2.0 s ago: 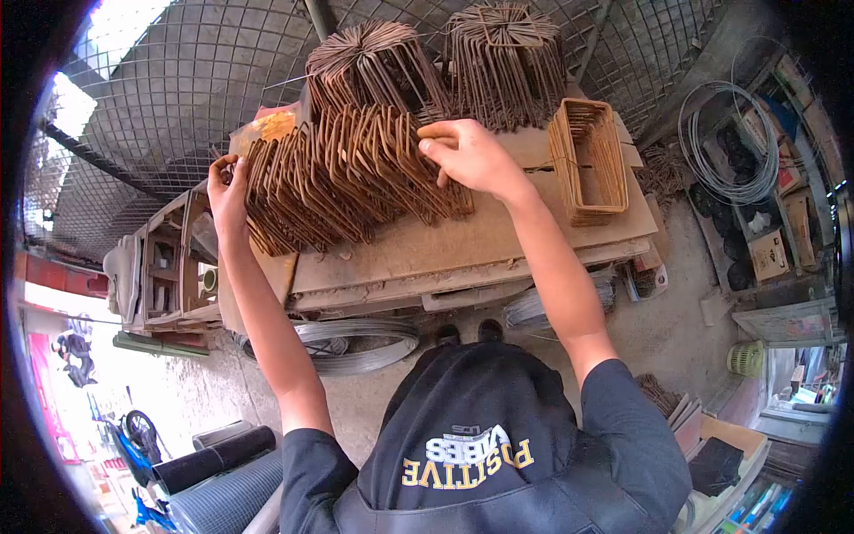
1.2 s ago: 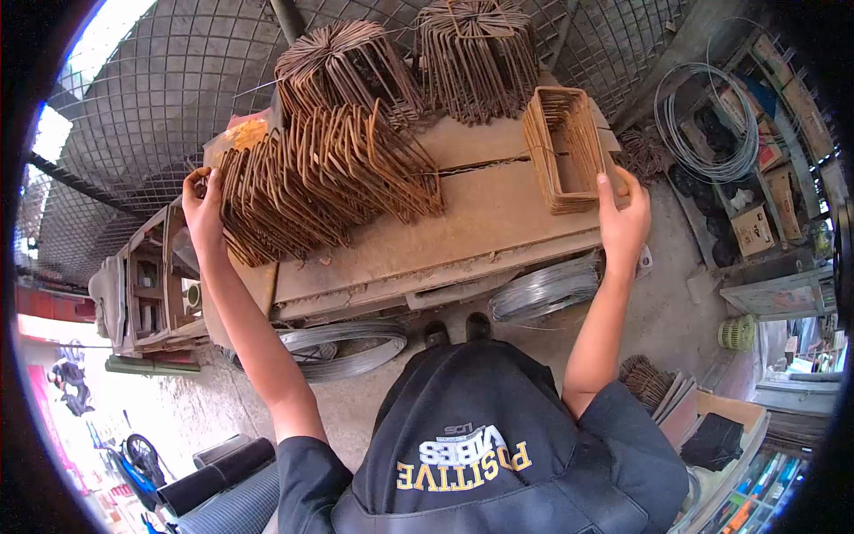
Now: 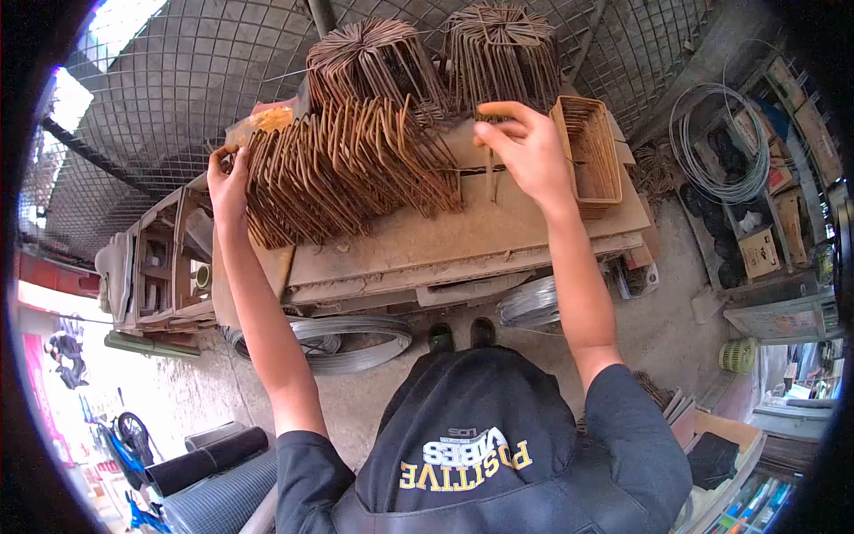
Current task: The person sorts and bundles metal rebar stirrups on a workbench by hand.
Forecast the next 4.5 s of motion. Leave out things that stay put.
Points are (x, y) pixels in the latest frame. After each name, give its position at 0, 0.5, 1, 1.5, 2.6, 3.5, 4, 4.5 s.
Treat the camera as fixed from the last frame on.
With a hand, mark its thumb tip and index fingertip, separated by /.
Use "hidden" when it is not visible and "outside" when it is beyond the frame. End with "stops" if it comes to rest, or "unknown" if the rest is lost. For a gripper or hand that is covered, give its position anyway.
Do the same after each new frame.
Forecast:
rusty rectangular rebar stirrup: (491, 155) (439, 164) (433, 162) hidden hidden hidden hidden hidden
rusty rectangular rebar stirrup: hidden (590, 149) (590, 149) (590, 149) (578, 137) (471, 156) (439, 157) hidden
right hand: (479, 126)/(481, 114) (422, 150)/(430, 126) (411, 154)/(414, 129) (453, 161)/(453, 129) (622, 169)/(625, 167) (445, 102)/(453, 90) (406, 148)/(416, 143) (559, 137)/(561, 133)

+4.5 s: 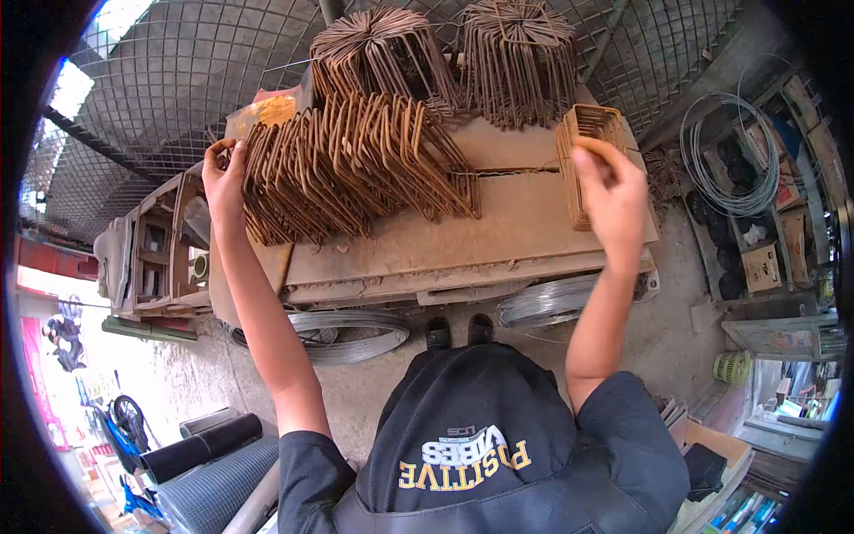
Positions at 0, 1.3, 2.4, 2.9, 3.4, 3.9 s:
rusty rectangular rebar stirrup: (599, 158) (564, 141) (453, 170) (457, 166) hidden hidden
right hand: (576, 151)/(578, 145) (613, 163)/(618, 161) (448, 163)/(438, 149) (510, 149)/(504, 126) (624, 198)/(633, 200) (638, 192)/(642, 191)

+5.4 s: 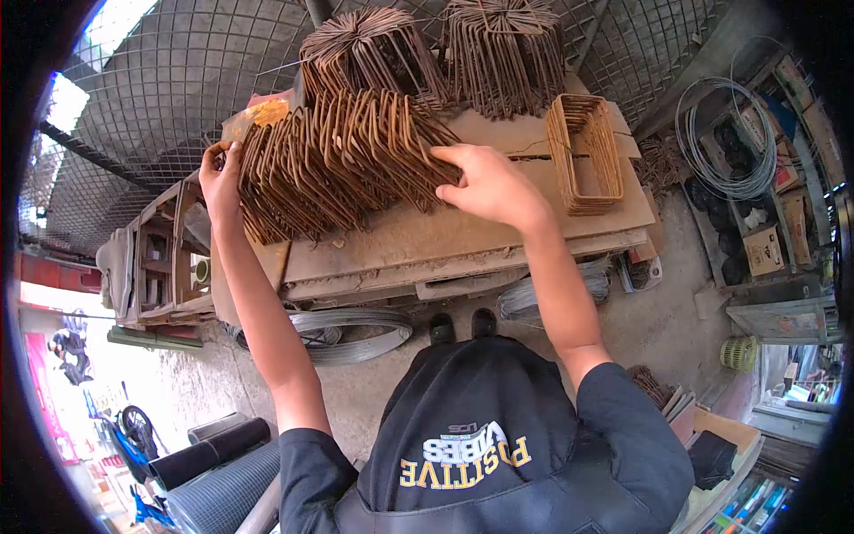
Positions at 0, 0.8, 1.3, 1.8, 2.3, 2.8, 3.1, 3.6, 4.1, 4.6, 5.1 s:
rusty rectangular rebar stirrup: (590, 148) (590, 148) (594, 147) (587, 141) (510, 148) (455, 154) (438, 150) hidden hidden hidden hidden
rusty rectangular rebar stirrup: hidden hidden hidden hidden hidden (589, 145) (589, 145) (589, 145) (590, 150) (554, 163) (495, 153)
right hand: (442, 182)/(437, 150) (620, 183)/(637, 178) (628, 184)/(632, 186) (629, 165)/(632, 161) (498, 114)/(506, 96) (448, 131)/(448, 115) (422, 167)/(426, 137) (511, 165)/(516, 141) (624, 186)/(631, 188) (585, 165)/(590, 155) (474, 100)/(480, 88)

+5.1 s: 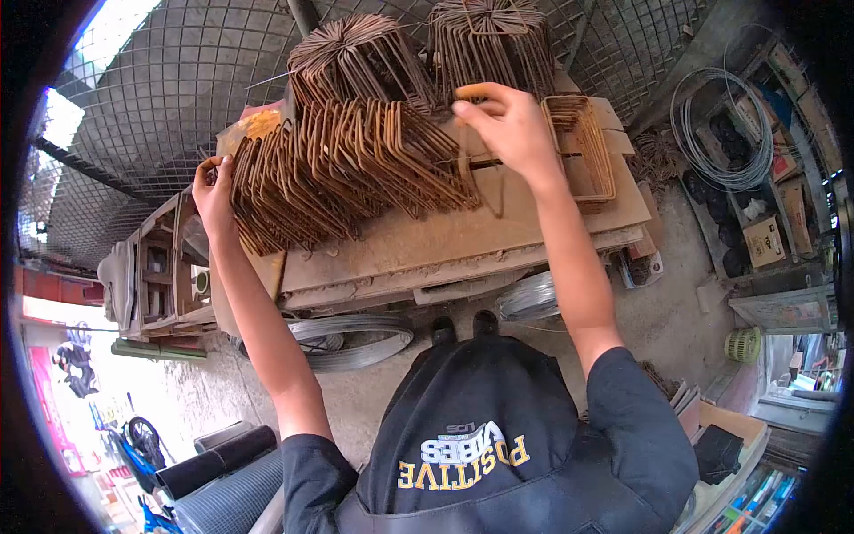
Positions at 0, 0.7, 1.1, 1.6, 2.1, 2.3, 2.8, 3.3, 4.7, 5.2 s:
rusty rectangular rebar stirrup: (480, 158) (445, 156) (437, 156) (452, 149) (470, 134) (451, 144) hidden hidden hidden hidden
rusty rectangular rebar stirrup: (583, 147) (583, 147) (583, 147) (583, 147) (583, 147) (583, 147) (583, 147) (579, 147) (465, 156) (427, 165)
right hand: (457, 105)/(464, 92) (418, 135)/(424, 103) (438, 166)/(429, 142) (446, 157)/(442, 139) (480, 132)/(483, 113) (450, 149)/(450, 133) (546, 141)/(549, 121) (614, 182)/(622, 183) (432, 108)/(439, 88) (412, 156)/(417, 141)

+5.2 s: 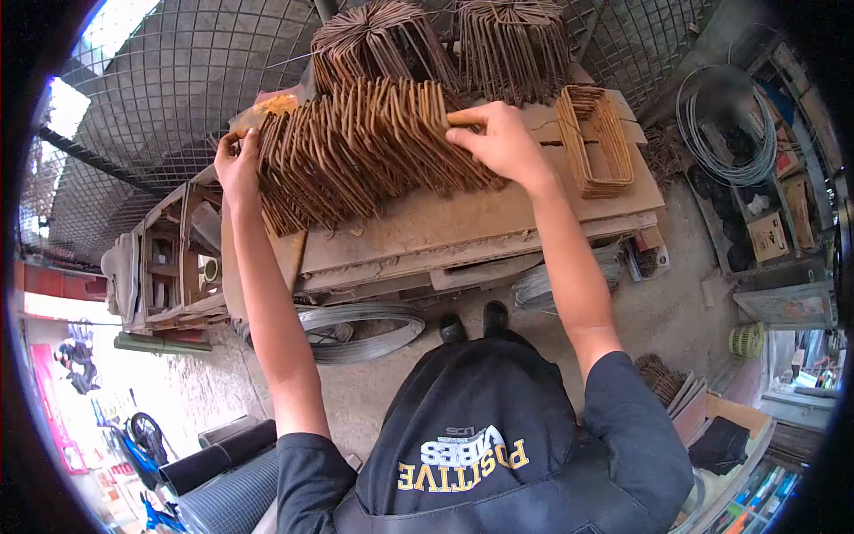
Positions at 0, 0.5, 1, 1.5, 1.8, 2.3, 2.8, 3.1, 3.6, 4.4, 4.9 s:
rusty rectangular rebar stirrup: (598, 135) (598, 135) (597, 136) (600, 127) (590, 117) (540, 132) (483, 133) (475, 140) (472, 142) hidden hidden
right hand: (449, 131)/(451, 119) (555, 137)/(555, 129) (628, 170)/(636, 174) (641, 153)/(641, 156) (630, 134)/(630, 137) (545, 94)/(547, 84) (469, 99)/(465, 88) (457, 128)/(452, 116) (453, 121)/(455, 110) (609, 131)/(611, 131) (627, 162)/(635, 165)

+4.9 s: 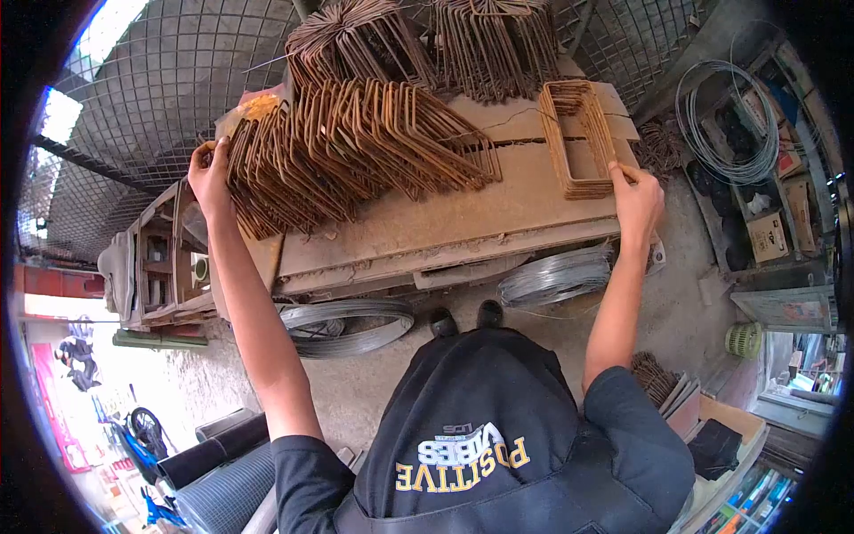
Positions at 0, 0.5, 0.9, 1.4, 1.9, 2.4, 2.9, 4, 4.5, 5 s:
rusty rectangular rebar stirrup: (580, 132) (565, 138) (530, 133) (479, 142) (455, 143) (444, 141) hidden hidden hidden hidden
right hand: (613, 162)/(623, 164) (595, 138)/(601, 130) (519, 79)/(529, 64) (453, 141)/(457, 119) (429, 160)/(438, 136) (414, 164)/(420, 123) (551, 146)/(561, 122) (570, 147)/(571, 141) (613, 170)/(621, 173) (604, 147)/(609, 140)

